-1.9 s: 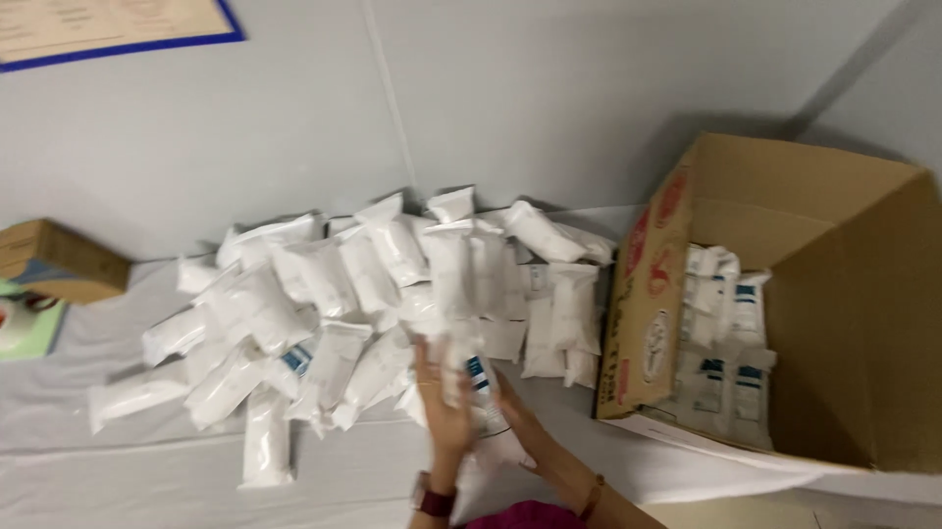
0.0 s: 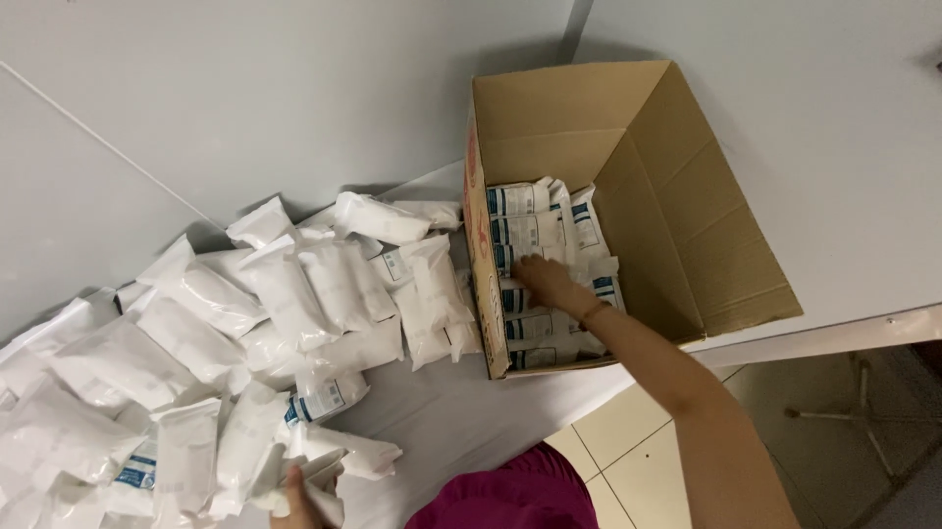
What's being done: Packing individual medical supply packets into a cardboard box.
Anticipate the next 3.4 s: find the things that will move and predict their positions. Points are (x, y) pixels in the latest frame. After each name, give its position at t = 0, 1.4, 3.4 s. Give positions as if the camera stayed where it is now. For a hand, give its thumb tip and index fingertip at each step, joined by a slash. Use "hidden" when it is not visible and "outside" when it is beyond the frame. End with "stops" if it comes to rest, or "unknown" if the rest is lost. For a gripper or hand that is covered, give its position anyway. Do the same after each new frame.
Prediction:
bunch of white supply packets: hidden (372, 438) (353, 403)
right hand: (532, 312)/(515, 276) (375, 393)/(360, 371) (395, 445)/(394, 421)

